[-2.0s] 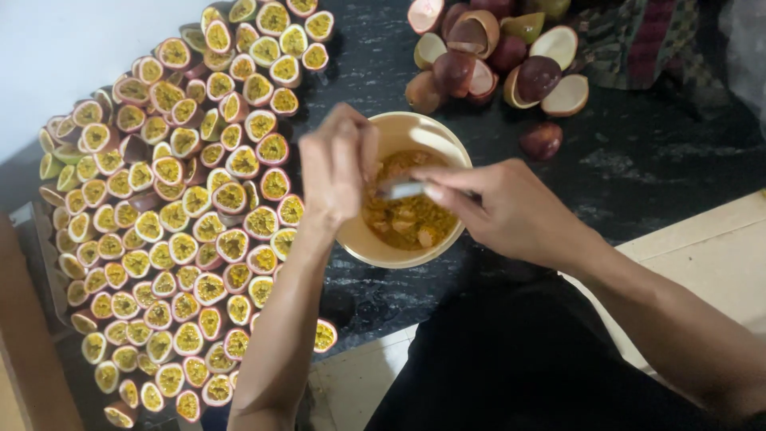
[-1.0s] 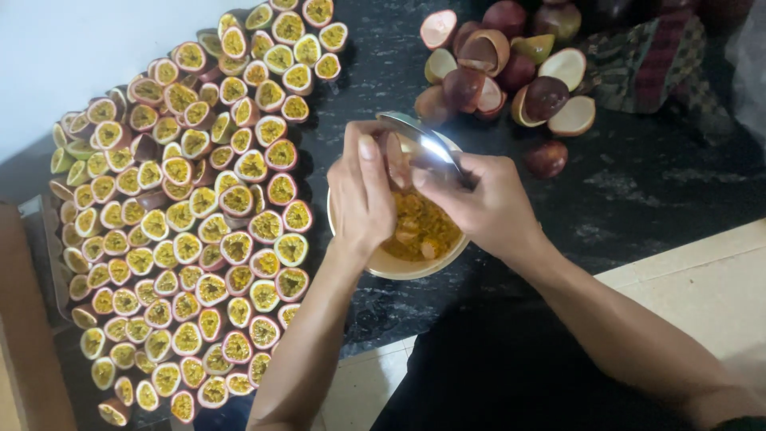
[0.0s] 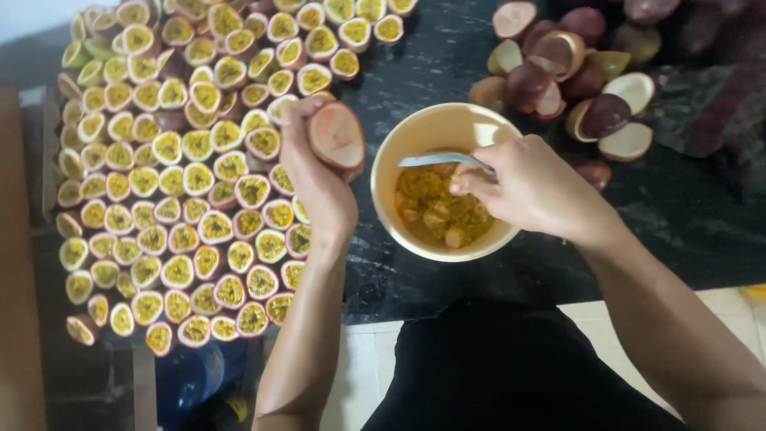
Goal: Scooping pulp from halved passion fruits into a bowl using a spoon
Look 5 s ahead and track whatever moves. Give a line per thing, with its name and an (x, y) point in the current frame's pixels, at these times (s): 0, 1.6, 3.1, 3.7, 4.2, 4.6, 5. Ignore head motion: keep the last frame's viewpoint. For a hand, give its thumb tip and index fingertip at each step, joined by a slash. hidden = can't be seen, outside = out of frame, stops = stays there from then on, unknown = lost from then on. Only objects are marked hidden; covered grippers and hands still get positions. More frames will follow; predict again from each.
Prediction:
metal spoon: (440, 158) (606, 141) (417, 131) (442, 133) (440, 147) (456, 166) (462, 154)
purple passion fruit half: (336, 135) hidden (565, 100) stops
purple passion fruit half: (318, 302) (318, 302) (393, 136) (416, 141) (423, 143) (429, 151) (435, 148)
left hand: (292, 102)/(324, 102) (337, 315)/(295, 282) (372, 91)/(401, 116) (397, 105)/(431, 108) (412, 105)/(443, 123) (429, 118)/(423, 158) (437, 115)/(425, 165)
right hand: (460, 184)/(479, 186) (549, 130)/(564, 114) (454, 159)/(438, 115) (480, 161)/(467, 120) (474, 172)/(456, 130) (481, 186)/(455, 149) (490, 179)/(468, 140)

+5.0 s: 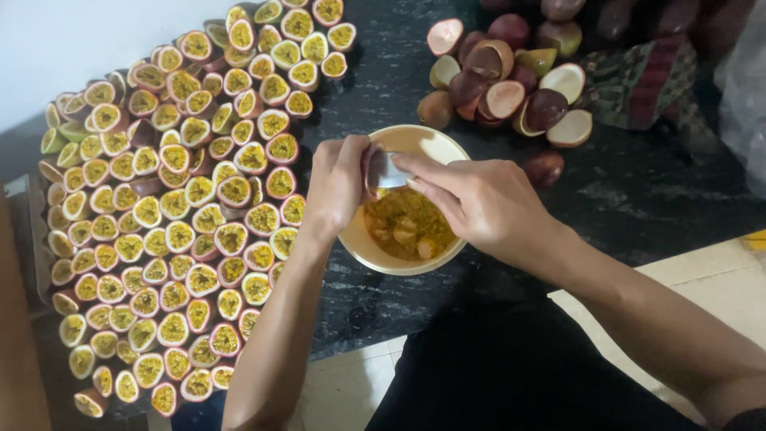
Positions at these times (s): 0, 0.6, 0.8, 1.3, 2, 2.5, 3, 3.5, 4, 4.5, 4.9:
metal spoon: (391, 170) (400, 178) (407, 178) (424, 159) (407, 150) (387, 156) (478, 106) (547, 69) (458, 93) (389, 133) (373, 142)
purple passion fruit half: (372, 168) (376, 158) (375, 157) (379, 152) (322, 145) (388, 185) (558, 89) (545, 86) (535, 75) stops
purple passion fruit half: (279, 312) (279, 312) (279, 312) (279, 312) (279, 312) (279, 312) (279, 312) (263, 309) (325, 166) (364, 160) (351, 157)
left hand: (367, 138)/(363, 185) (364, 124)/(367, 178) (365, 121)/(377, 182) (359, 119)/(383, 175) (289, 136)/(323, 142) (337, 171)/(358, 148) (294, 312)/(252, 306) (289, 311)/(250, 298) (309, 167)/(334, 141) (316, 134)/(391, 137) (307, 123)/(360, 131)
right hand: (421, 187)/(394, 157) (426, 188)/(405, 162) (446, 185)/(420, 164) (452, 176)/(430, 150) (404, 176)/(411, 189) (379, 225)/(391, 195) (547, 114)/(549, 119) (522, 102)/(541, 75) (454, 131)/(455, 83) (428, 151)/(404, 143) (407, 157)/(387, 128)

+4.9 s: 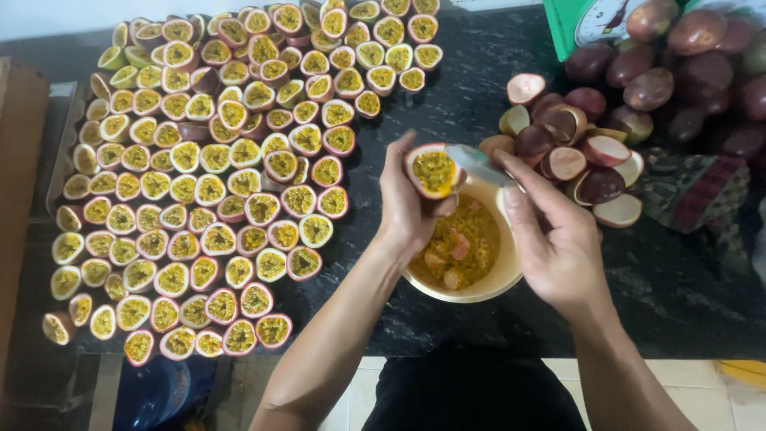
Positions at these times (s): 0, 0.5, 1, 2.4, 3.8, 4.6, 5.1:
metal spoon: (479, 166) (464, 177) (473, 207) (524, 183) (467, 172) (684, 143) (599, 142)
purple passion fruit half: (432, 171) (444, 172) (448, 183) (481, 180) (459, 204) (661, 166) (563, 161)
left hand: (406, 128)/(449, 151) (435, 144)/(469, 166) (466, 161)/(459, 181) (493, 160)/(505, 152) (431, 179)/(445, 161) (321, 275)/(282, 259) (311, 275)/(282, 250)
right hand: (509, 191)/(496, 158) (487, 202)/(477, 167) (502, 226)/(484, 194) (523, 209)/(510, 219) (437, 239)/(456, 206) (642, 163)/(651, 166) (577, 158)/(617, 118)

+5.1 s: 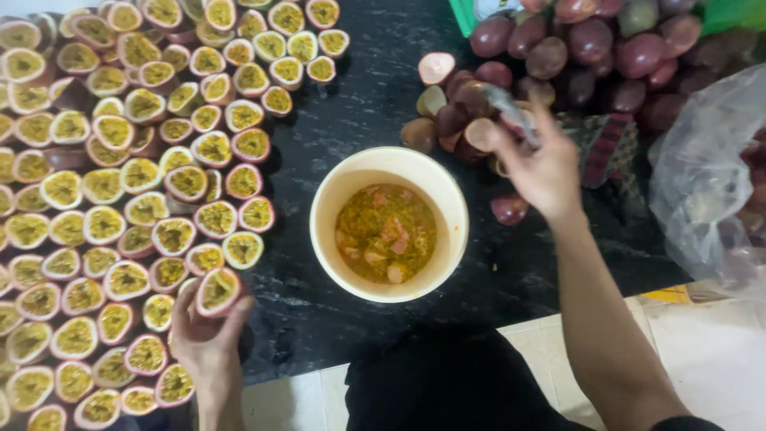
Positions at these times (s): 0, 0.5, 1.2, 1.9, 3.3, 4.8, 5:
metal spoon: (511, 113) (369, 178) (379, 199) (408, 196) (430, 202) (419, 169) (405, 163)
purple passion fruit half: (218, 292) (321, 181) (365, 189) (386, 182) (406, 178) (337, 156) (366, 195)
left hand: (243, 299)/(203, 278) (286, 142)/(339, 168) (364, 148)/(379, 188) (383, 146)/(377, 208) (411, 150)/(424, 157) (319, 159)/(333, 119) (344, 166)/(354, 140)
right hand: (494, 131)/(524, 87) (416, 201)/(403, 160) (404, 220)/(380, 183) (429, 217)/(411, 185) (462, 213)/(440, 187) (407, 210)/(397, 188) (377, 235)/(382, 180)

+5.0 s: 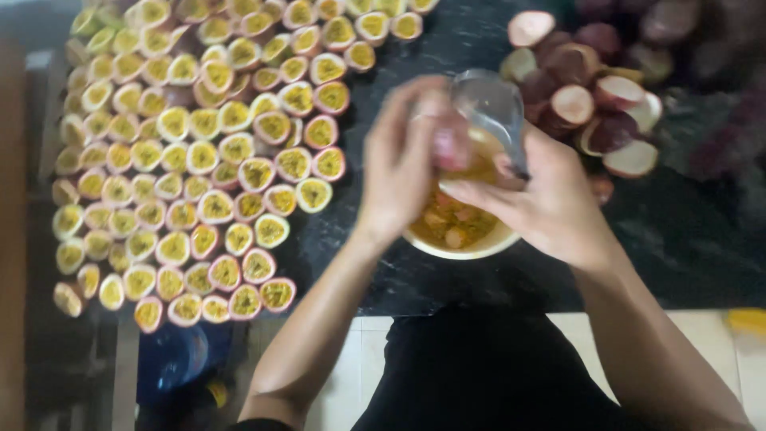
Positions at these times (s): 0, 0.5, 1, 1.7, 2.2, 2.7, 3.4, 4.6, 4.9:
metal spoon: (493, 110) (655, 71) (718, 99) (559, 79) (453, 119) (468, 158) (502, 163) (513, 171) (523, 142)
purple passion fruit half: (446, 141) (616, 96) (688, 123) (667, 111) stops
green passion fruit half: (314, 194) (314, 194) (329, 203) (375, 107) (432, 120) (446, 140) (468, 136) (472, 125) (458, 123)
left hand: (431, 107)/(443, 84) (336, 195)/(295, 156) (342, 214)/(312, 186) (317, 70)/(404, 95) (421, 70)/(443, 104) (446, 99)/(424, 131) (475, 95)/(488, 127) (484, 86)/(505, 103) (453, 76)/(490, 107)
right hand: (453, 181)/(466, 128) (589, 115)/(609, 93) (666, 122)/(688, 113) (607, 110)/(585, 162) (486, 148)/(478, 109) (494, 179)/(474, 142) (533, 179)/(511, 150) (553, 184)/(530, 159) (557, 169)/(539, 138)

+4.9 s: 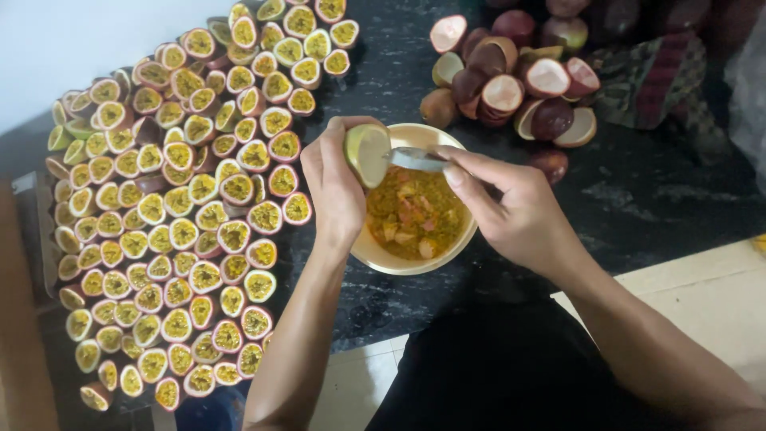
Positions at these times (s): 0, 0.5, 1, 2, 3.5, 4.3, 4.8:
metal spoon: (416, 159) (421, 156) (439, 130) (477, 76) (402, 180) (412, 183) (421, 180)
green passion fruit half: (367, 153) (417, 168) (512, 96) (557, 109) stops
purple passion fruit half: (250, 354) (250, 354) (255, 322) (268, 243) (385, 170) (388, 164) (395, 164)
left hand: (332, 122)/(381, 135) (358, 150)/(387, 129) (259, 329)/(219, 319) (249, 243)/(280, 210) (382, 141)/(371, 183) (366, 146)/(397, 153) (372, 152)/(406, 153)
right hand: (451, 176)/(432, 151) (412, 217)/(413, 147) (492, 128)/(483, 124) (501, 105)/(490, 69) (429, 195)/(408, 166) (444, 187)/(422, 163) (453, 191)/(431, 167)

